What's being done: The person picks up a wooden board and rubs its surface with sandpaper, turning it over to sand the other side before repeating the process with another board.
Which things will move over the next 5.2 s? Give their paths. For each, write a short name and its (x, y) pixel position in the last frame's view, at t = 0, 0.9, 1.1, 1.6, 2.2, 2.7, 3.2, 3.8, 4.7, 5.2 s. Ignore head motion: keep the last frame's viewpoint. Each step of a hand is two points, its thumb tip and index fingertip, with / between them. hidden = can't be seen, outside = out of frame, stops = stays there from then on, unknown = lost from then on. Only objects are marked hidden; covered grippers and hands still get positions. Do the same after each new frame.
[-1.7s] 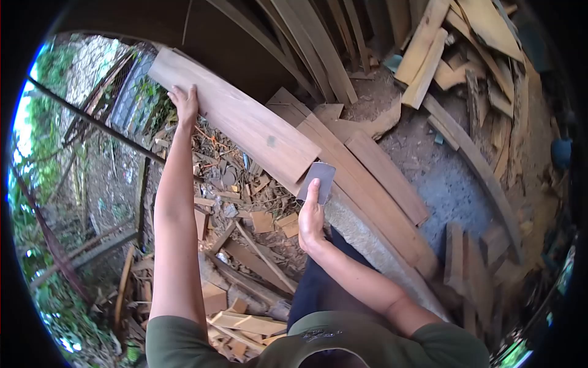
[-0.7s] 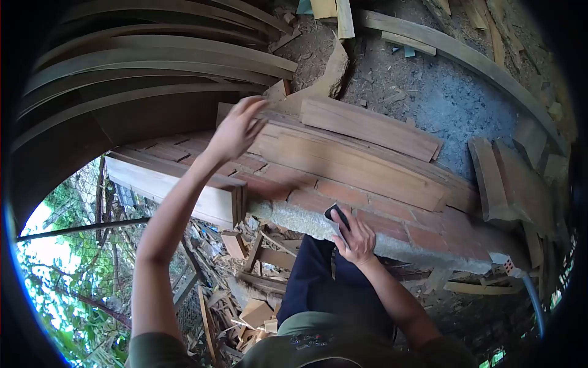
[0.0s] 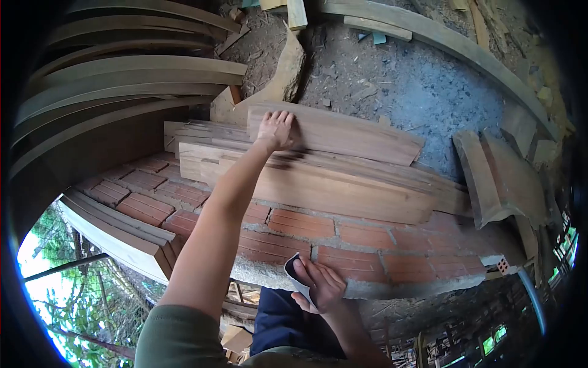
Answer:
wooden board with long grain streaks: (335, 133) (344, 204) (291, 295) (267, 315) (268, 294) (274, 272) (279, 257) (280, 258) (267, 283) (256, 318)
dark sandpaper piece: (300, 276) (315, 295) (362, 314) (272, 307) (245, 332) (251, 302) (267, 286) (309, 279) (299, 297) (286, 305)
left hand: (290, 140)/(289, 114) (316, 244)/(307, 215) (254, 351)/(244, 320) (242, 352)/(244, 337) (232, 336)/(238, 320) (221, 325)/(230, 304) (224, 318)/(233, 300) (224, 321)/(234, 303) (222, 327)/(233, 312) (222, 343)/(233, 329)
right hand: (290, 290)/(298, 261) (302, 302)/(326, 274) (343, 323)/(362, 303) (271, 313)/(259, 299) (255, 335)/(238, 331) (254, 308)/(243, 297) (282, 293)/(272, 281) (315, 288)/(295, 279) (305, 304)/(295, 292) (295, 312)/(286, 300)

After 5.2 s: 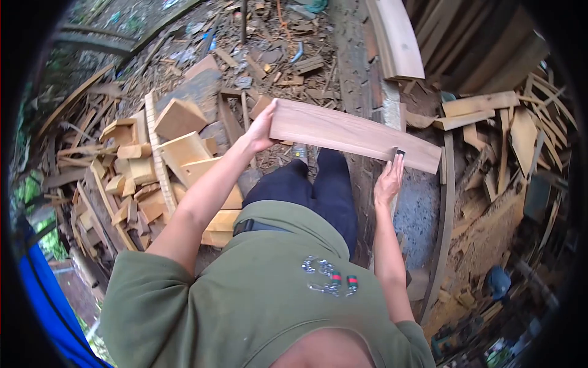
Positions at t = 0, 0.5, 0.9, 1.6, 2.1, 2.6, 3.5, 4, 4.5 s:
dark sandpaper piece: (399, 155) (341, 155) (289, 138) (372, 125) (366, 134) (351, 144) (414, 162) (429, 164) (438, 156)
left hand: (275, 98)/(293, 110) (274, 98)/(293, 106) (261, 98)/(292, 108) (259, 99)/(289, 108) (261, 100)/(291, 110) (275, 101)/(290, 109) (290, 112)/(290, 114) stops
right hand: (389, 162)/(397, 154) (347, 169)/(339, 148) (303, 151)/(288, 134) (365, 133)/(370, 120) (363, 148)/(367, 132) (352, 159)/(351, 142) (398, 163)/(406, 154) (421, 164)/(426, 161) (429, 155)/(436, 155)

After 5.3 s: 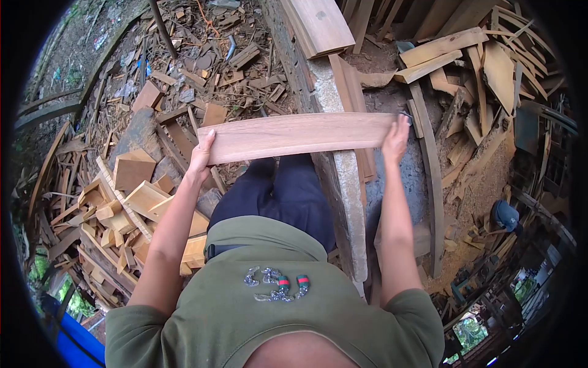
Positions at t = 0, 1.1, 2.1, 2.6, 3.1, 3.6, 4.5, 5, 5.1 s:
dark sandpaper piece: (405, 119) (278, 120) (247, 152) (337, 143) (372, 141) (388, 137) (396, 136) (342, 134) (319, 143)
left hand: (212, 131)/(217, 136) (184, 133)/(214, 131) (180, 135)/(213, 130) (194, 133)/(214, 130) (203, 132)/(214, 132) stops
right hand: (394, 123)/(401, 113) (279, 139)/(279, 117) (255, 169)/(244, 151) (320, 158)/(323, 141) (362, 145)/(371, 137) (376, 139)/(386, 133) (386, 140)/(396, 135) (331, 146)/(342, 131) (313, 156)/(319, 138)

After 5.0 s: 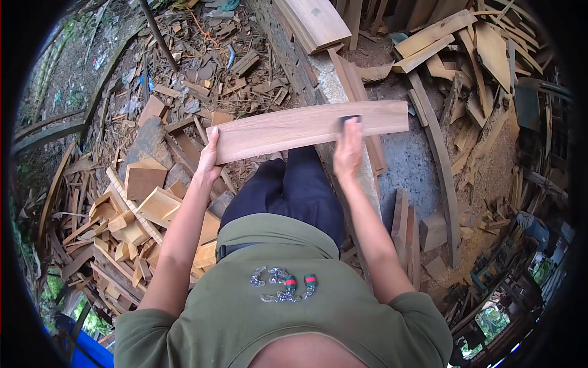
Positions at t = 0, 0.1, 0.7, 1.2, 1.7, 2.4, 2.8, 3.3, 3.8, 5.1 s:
dark sandpaper piece: (350, 123) (329, 133) (346, 126) (334, 133) (278, 143) (234, 157) (377, 120) (351, 118) (250, 140) (389, 109)
left hand: (215, 128)/(225, 132) (215, 128)/(225, 132) (205, 130)/(223, 131) (199, 132)/(224, 130) (198, 132)/(224, 130) (202, 134)/(227, 132) (206, 129)/(226, 129) (199, 133)/(224, 132) (197, 132)/(224, 131) (221, 130)/(228, 133)
right hand: (340, 136)/(350, 120) (324, 147)/(328, 128) (342, 141)/(346, 124) (337, 148)/(334, 130) (291, 156)/(278, 141) (247, 170)/(231, 159) (366, 125)/(374, 116) (341, 128)/(348, 114) (264, 152)/(251, 137) (379, 115)/(389, 105)

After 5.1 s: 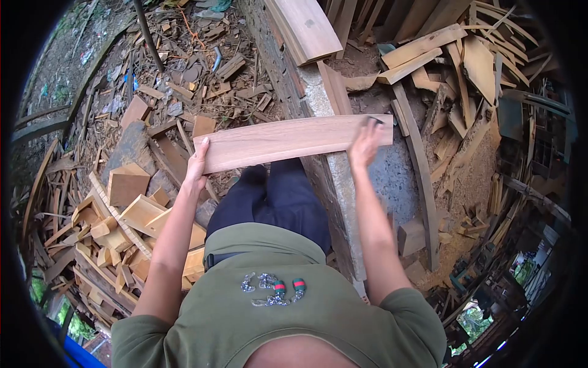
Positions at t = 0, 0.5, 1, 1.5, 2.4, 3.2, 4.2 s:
dark sandpaper piece: (373, 123) (375, 122) (357, 137) (324, 131) (332, 124) (308, 142) (382, 130)
left hand: (206, 139)/(212, 142) (206, 138)/(212, 143) (206, 138)/(212, 144) (187, 137)/(210, 139) (179, 142)/(211, 141) (192, 140)/(211, 140) (197, 135)/(209, 139)
right hand: (363, 129)/(373, 119) (363, 129)/(373, 119) (353, 149)/(364, 136) (328, 143)/(334, 125) (316, 133)/(322, 118) (303, 156)/(308, 139) (371, 136)/(380, 127)

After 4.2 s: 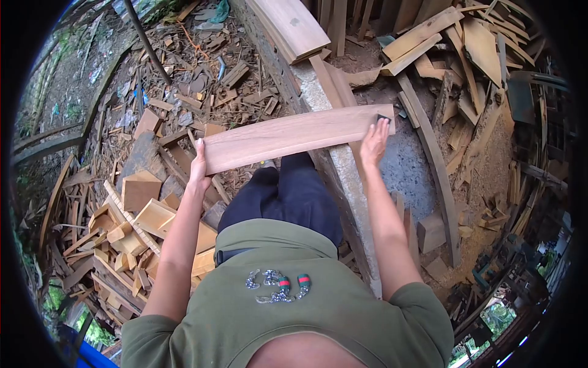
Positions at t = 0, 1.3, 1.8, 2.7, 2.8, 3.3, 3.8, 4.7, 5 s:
dark sandpaper piece: (383, 120) (395, 106) (379, 108) (349, 131) (372, 126) (386, 126) (358, 132) (220, 166) (304, 144)
right hand: (372, 127)/(382, 117) (382, 109)/(389, 100) (375, 114)/(380, 104) (343, 143)/(351, 128) (363, 136)/(371, 124) (374, 133)/(383, 127) (349, 143)/(358, 130) (234, 179)/(219, 163) (312, 159)/(302, 140)

